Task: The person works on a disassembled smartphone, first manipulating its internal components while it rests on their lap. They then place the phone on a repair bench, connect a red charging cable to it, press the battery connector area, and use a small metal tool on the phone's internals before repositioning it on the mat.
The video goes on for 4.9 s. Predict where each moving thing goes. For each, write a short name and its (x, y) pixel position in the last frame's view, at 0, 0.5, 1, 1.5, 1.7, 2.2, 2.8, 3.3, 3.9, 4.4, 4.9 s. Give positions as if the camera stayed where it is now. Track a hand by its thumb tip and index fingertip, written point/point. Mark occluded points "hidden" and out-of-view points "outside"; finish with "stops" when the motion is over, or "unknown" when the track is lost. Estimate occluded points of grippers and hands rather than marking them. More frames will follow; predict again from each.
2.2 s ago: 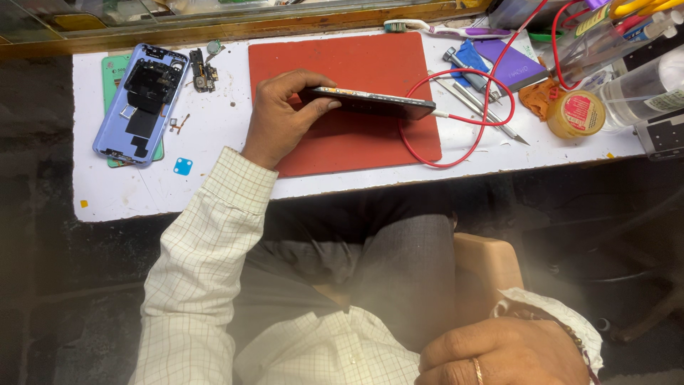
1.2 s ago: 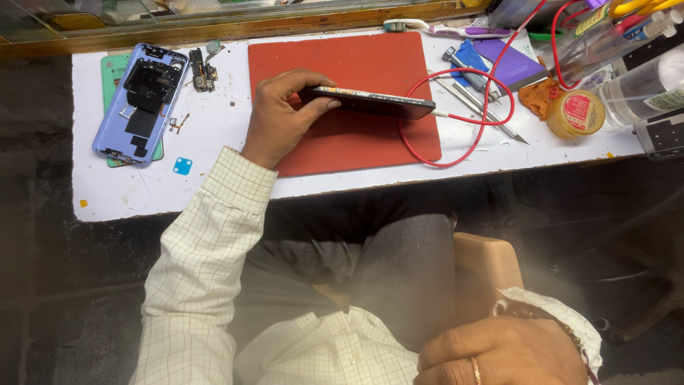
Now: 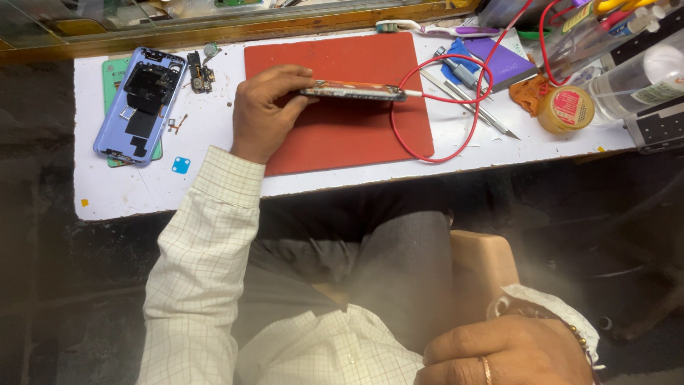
disassembled smartphone: (344, 92) (339, 103) (337, 108) stops
straight silver tweezers: (454, 96) (454, 96) (454, 96) (454, 96) (454, 96) (448, 88) (517, 53) (446, 57) (438, 71) (435, 74) (434, 76)
left hand: (307, 96)/(314, 81) (311, 129)/(311, 98) (315, 142)/(313, 104) (312, 140)/(311, 113) (312, 138)/(310, 114) (323, 133)/(320, 115) (372, 114)/(370, 105) (375, 125)/(371, 118) (379, 125)/(378, 120) stops
right hand: (457, 382)/(447, 370) outside (572, 139)/(580, 123) (492, 119)/(498, 114) (446, 100)/(448, 92) (451, 89)/(448, 86) (516, 61)/(516, 58) (459, 99)/(473, 92) (432, 113)/(440, 102) (425, 116)/(433, 104) (425, 117)/(430, 107)

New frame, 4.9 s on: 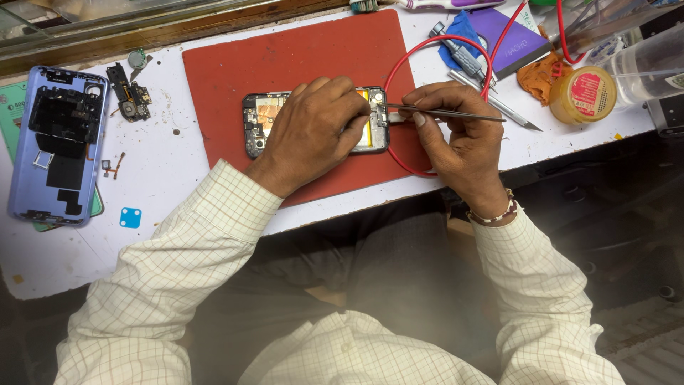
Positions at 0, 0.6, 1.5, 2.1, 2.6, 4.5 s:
straight silver tweezers: (444, 111) (446, 109) (453, 109) (479, 103) (492, 97) (495, 53)
right hand: (417, 114)/(422, 102) (421, 111)/(427, 99) (421, 113)/(433, 101) (446, 98)/(455, 88) (462, 105)/(480, 68) unknown

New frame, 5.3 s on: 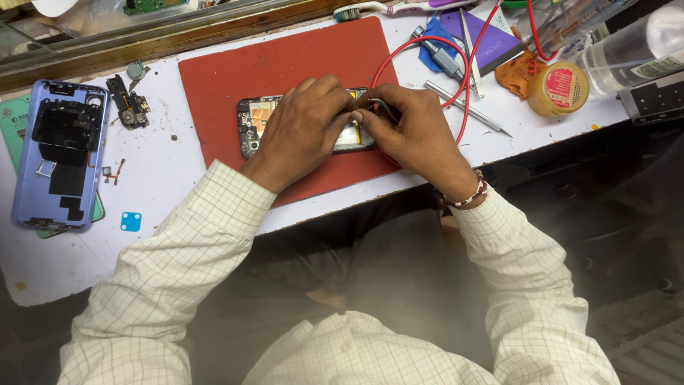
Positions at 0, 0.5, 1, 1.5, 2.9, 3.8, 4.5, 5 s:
dark curved-tip tweezers: (383, 107) (380, 109) (427, 83) (411, 109) (392, 121) stops
right hand: (359, 116)/(364, 105) (362, 110)/(369, 106) (421, 101)/(416, 64) (399, 115)/(396, 93) (387, 123)/(380, 105) stops

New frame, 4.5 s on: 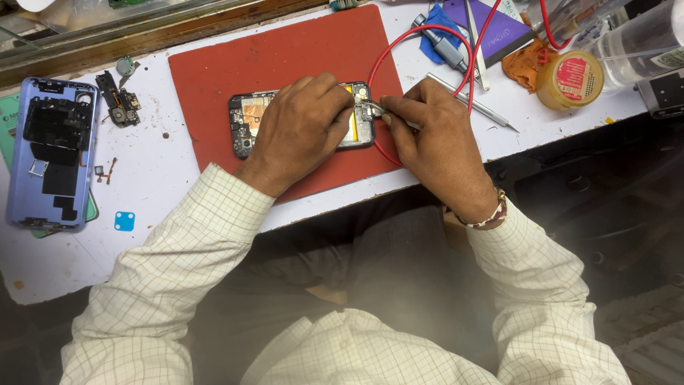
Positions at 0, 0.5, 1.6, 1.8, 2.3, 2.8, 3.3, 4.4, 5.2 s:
dark curved-tip tweezers: (395, 115) (394, 115) (381, 107) (380, 107) (381, 107) (378, 108) (382, 107) (396, 112) (399, 107)
right hand: (386, 116)/(382, 99) (386, 117)/(382, 101) (362, 109)/(363, 92) (363, 109)/(368, 100) (365, 106)/(375, 99) (362, 107)/(370, 98) (368, 108)/(375, 98) (392, 113)/(387, 102) (396, 108)/(394, 101)

